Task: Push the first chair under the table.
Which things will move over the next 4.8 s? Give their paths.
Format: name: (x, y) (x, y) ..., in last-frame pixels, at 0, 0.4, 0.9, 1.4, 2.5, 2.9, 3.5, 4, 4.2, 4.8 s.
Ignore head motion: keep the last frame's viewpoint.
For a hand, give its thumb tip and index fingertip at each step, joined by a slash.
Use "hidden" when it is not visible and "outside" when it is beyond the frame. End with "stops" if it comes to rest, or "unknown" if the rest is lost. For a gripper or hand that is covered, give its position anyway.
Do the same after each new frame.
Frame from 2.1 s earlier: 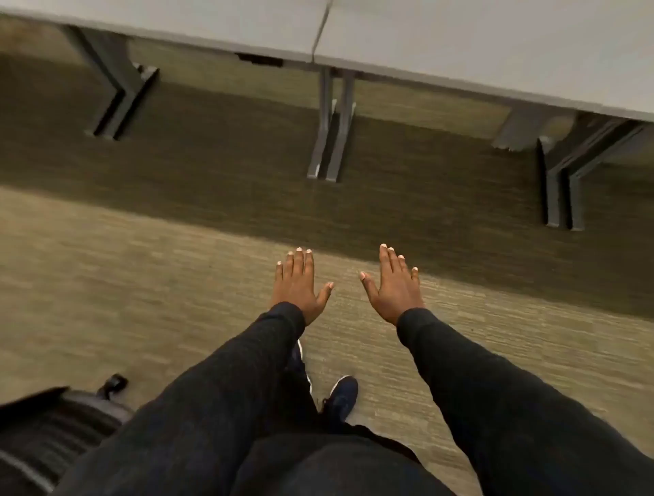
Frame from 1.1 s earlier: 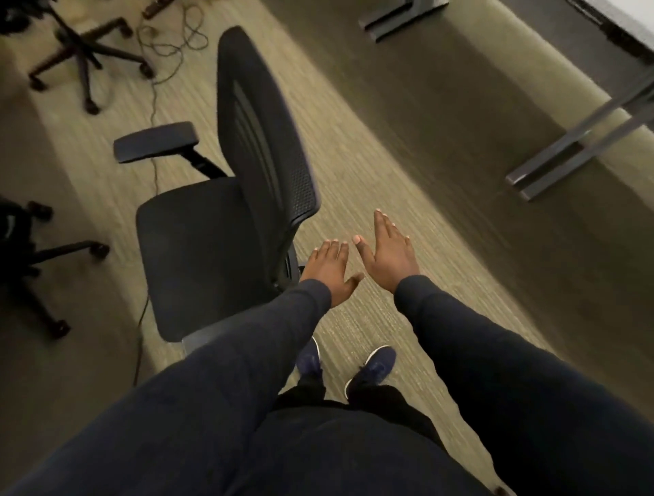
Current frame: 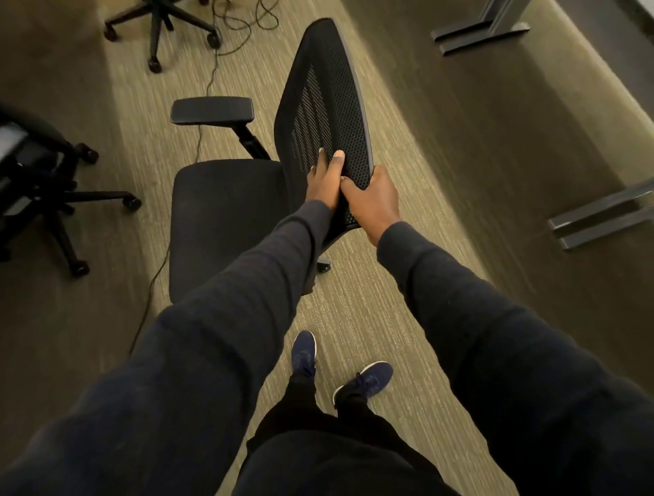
black mesh-back office chair: (278, 194) (297, 193) (369, 195) (468, 224) (504, 225) (522, 214) (536, 184) (524, 165) (516, 158) (525, 119)
left hand: (340, 153)/(323, 151) (371, 159)/(357, 155) (479, 179)/(458, 174) (612, 267)/(567, 242) (565, 209)/(560, 187) (611, 176)/(595, 158) (628, 100)/(615, 91) (602, 44)/(595, 45) (590, 35)/(586, 36) outside
right hand: (344, 177)/(356, 175) (377, 187)/(387, 184) (481, 207)/(491, 209) (574, 283)/(573, 286) (642, 247)/outside outside outside (641, 75)/outside (636, 56)/outside outside

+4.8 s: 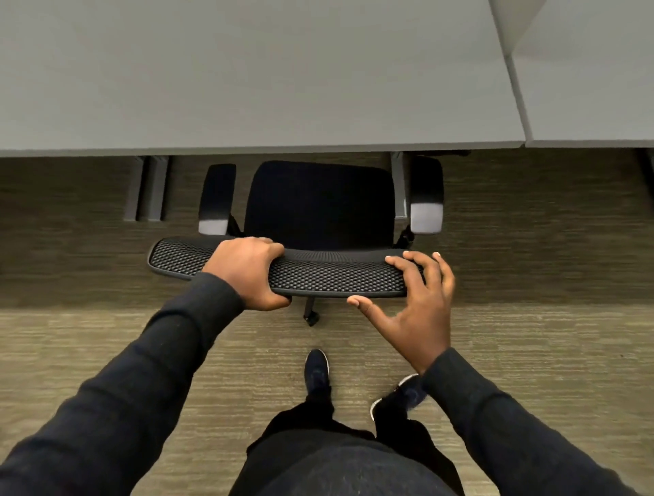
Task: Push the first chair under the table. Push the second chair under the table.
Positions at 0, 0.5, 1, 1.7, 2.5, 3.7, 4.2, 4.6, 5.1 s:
black mesh-back office chair: (317, 245) (314, 218) (324, 204) (348, 191) (326, 168) stops
left hand: (291, 296)/(283, 264) (286, 223)/(278, 199) (316, 189)/(304, 171) (348, 177)/(337, 155) (532, 314)/(551, 244) outside outside outside outside
right hand: (354, 298)/(390, 262) (347, 221)/(379, 198) (375, 178)/(402, 159) (405, 168)/(433, 138) (559, 308)/(608, 277) outside outside outside outside

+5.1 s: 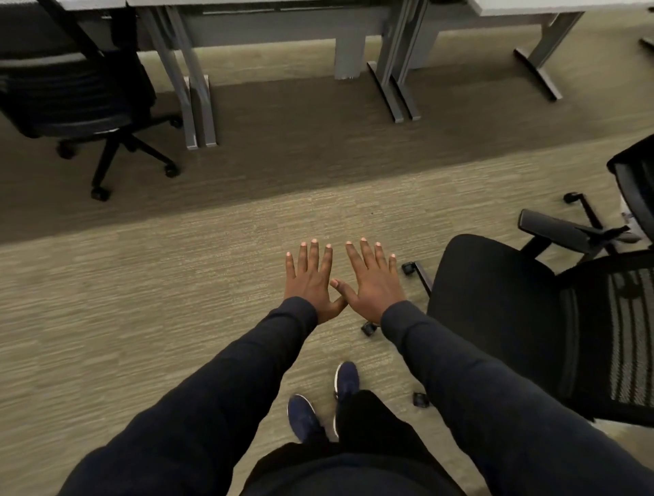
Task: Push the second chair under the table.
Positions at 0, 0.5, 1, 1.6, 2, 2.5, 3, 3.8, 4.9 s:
black mesh-back office chair: (547, 322) (547, 322) (547, 322) (547, 322) (547, 322) (578, 315) (566, 312) (502, 242) (428, 162)
left hand: (347, 293)/(327, 246) (402, 334)/(380, 282) (511, 369)/(470, 319) (612, 390)/(568, 335) outside outside outside outside (523, 121)/(505, 115)
right hand: (334, 279)/(350, 242) (388, 321)/(397, 276) (507, 361)/(497, 311) (628, 368)/(601, 317) outside outside outside outside (559, 107)/(548, 92)

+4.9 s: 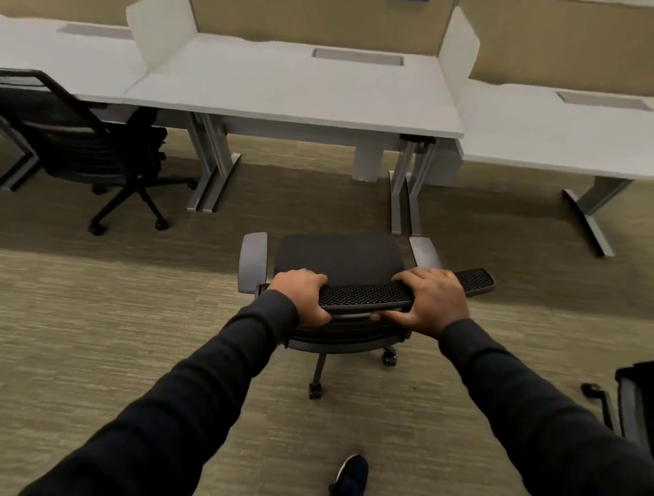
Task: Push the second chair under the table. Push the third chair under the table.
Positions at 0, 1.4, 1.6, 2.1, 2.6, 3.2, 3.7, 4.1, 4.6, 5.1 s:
black mesh-back office chair: (347, 297) (343, 194) (343, 189) (333, 177) stops
black mesh-back office chair: (636, 404) (636, 404) (636, 404) (636, 404) (636, 404) (636, 404) (636, 404) outside outside outside
left hand: (330, 313)/(325, 295) (322, 120)/(323, 116) (330, 114)/(329, 106) (366, 130)/(366, 93) (451, 182)/(453, 148) (578, 269)/(587, 234) outside outside outside outside
right hand: (378, 310)/(396, 280) (375, 113)/(395, 107) (369, 106)/(390, 102) (377, 118)/(392, 101) (457, 174)/(479, 158) (597, 253)/(627, 236) outside outside outside outside

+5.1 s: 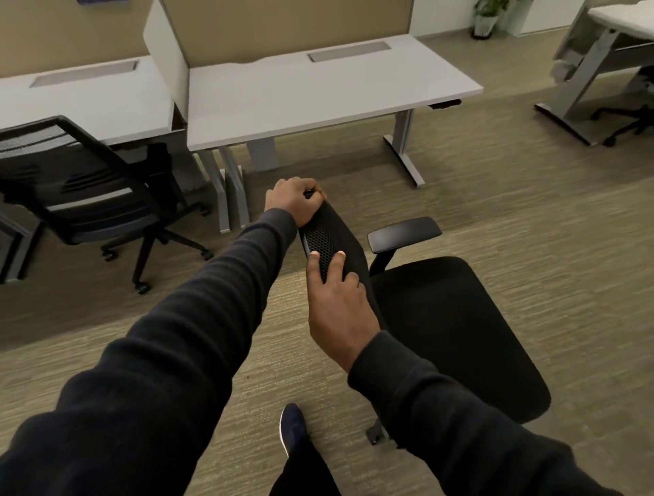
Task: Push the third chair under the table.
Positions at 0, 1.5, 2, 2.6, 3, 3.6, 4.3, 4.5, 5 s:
black mesh-back office chair: (399, 307) (395, 156) (407, 118) (401, 105) (397, 103) (382, 97) (375, 86) (371, 87) (369, 88)
left hand: (319, 193)/(323, 199) (358, 79)/(348, 93) (380, 57)/(367, 72) (356, 49)/(347, 66) (344, 46)/(338, 71) (318, 47)/(316, 71) (337, 35)/(327, 64) (341, 36)/(329, 64) (357, 42)/(337, 61)
right hand: (325, 293)/(321, 248) (403, 99)/(399, 86) (425, 68)/(421, 60) (399, 60)/(399, 56) (394, 65)/(395, 60) (372, 66)/(372, 58) (384, 58)/(384, 52) (386, 58)/(385, 52) (389, 66)/(397, 46)

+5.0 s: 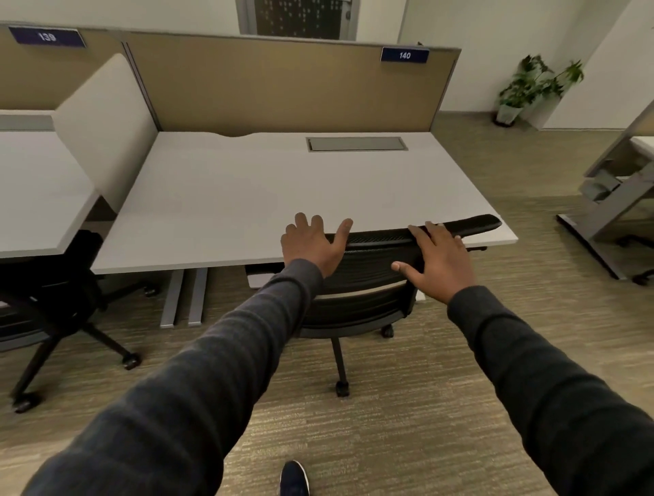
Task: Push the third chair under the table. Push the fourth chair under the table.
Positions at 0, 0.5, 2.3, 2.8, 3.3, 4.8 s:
black mesh-back office chair: (358, 281) (368, 309) (352, 277) (312, 280) (309, 264) (212, 279)
left hand: (347, 223)/(316, 228) (326, 315)/(295, 303) unknown
right hand: (395, 262)/(413, 227) (386, 351)/(410, 304) (448, 210)/(472, 215) (414, 216)/(445, 216) (409, 201)/(437, 202) (88, 285)/(136, 255)

